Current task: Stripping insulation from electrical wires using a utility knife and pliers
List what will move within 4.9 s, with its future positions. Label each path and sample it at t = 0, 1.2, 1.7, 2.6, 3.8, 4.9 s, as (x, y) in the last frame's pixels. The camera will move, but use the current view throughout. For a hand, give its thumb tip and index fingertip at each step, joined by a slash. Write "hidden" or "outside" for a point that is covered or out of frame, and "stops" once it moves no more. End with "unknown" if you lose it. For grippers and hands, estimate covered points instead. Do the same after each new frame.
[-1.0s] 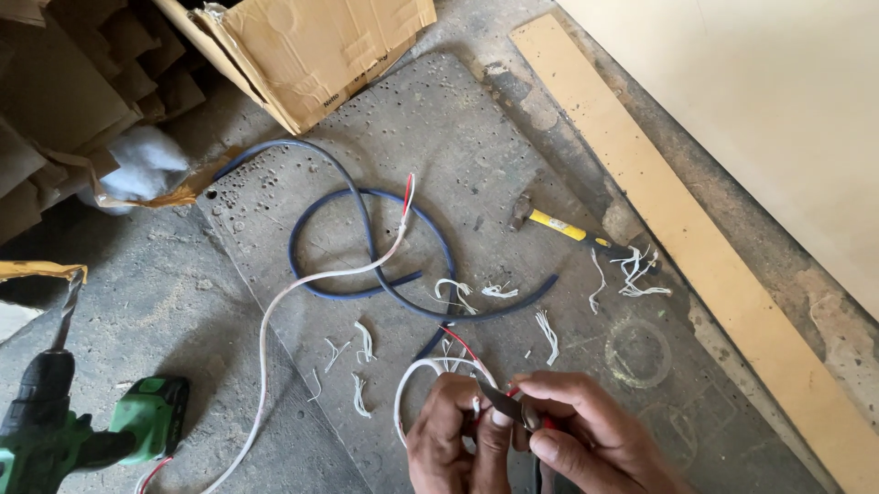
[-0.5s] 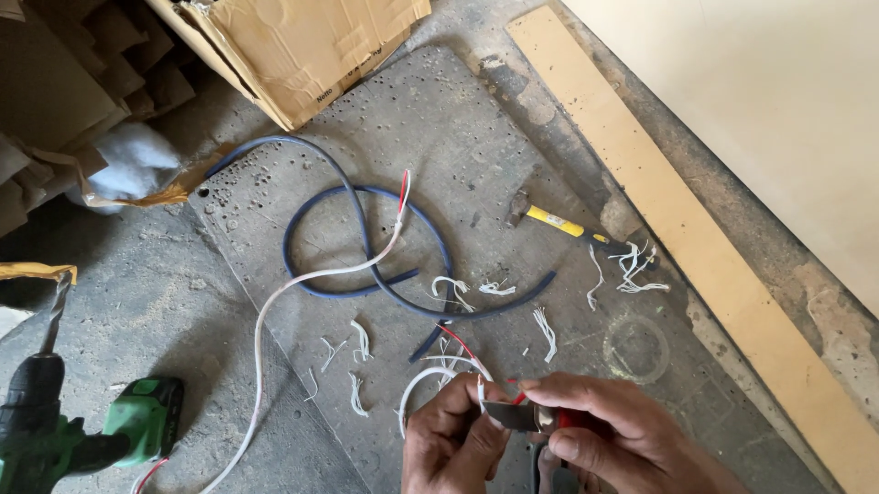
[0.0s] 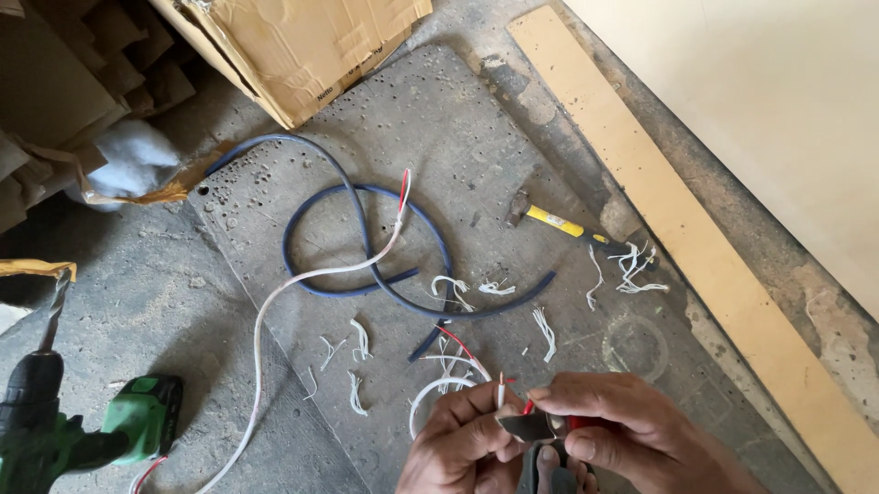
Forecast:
red-handled utility knife: (558, 427) (576, 358) stops
short white cable with red and white wires: (439, 383) (433, 377) (436, 371) (439, 365) (445, 359) (433, 363)
left hand: (506, 424)/(521, 419) (530, 410)/(525, 421) (523, 424)/(529, 426) (536, 424)/(535, 429) (532, 450)/(537, 445) (522, 448)/(516, 447)
right hand: (568, 446)/(530, 402) (560, 393)/(551, 398) (554, 400)/(548, 412) (547, 424)/(562, 429) (645, 351)/(643, 355) (543, 426)/(540, 422)

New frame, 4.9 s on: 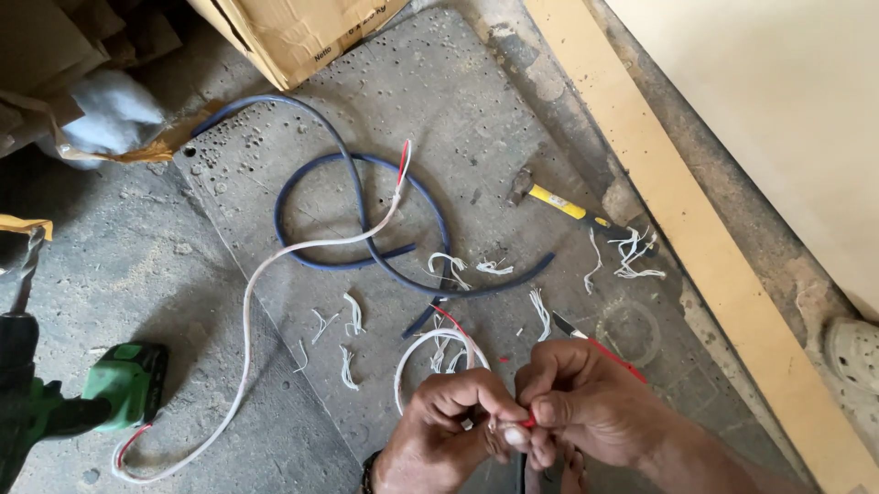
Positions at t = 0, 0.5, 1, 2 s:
left hand: (522, 428)/(516, 427) (526, 399)/(518, 403) (520, 416)/(537, 397) (457, 419)/(462, 437)
right hand: (545, 407)/(541, 402) (543, 422)/(545, 424) (555, 411)/(551, 410) (729, 284)/(734, 262)

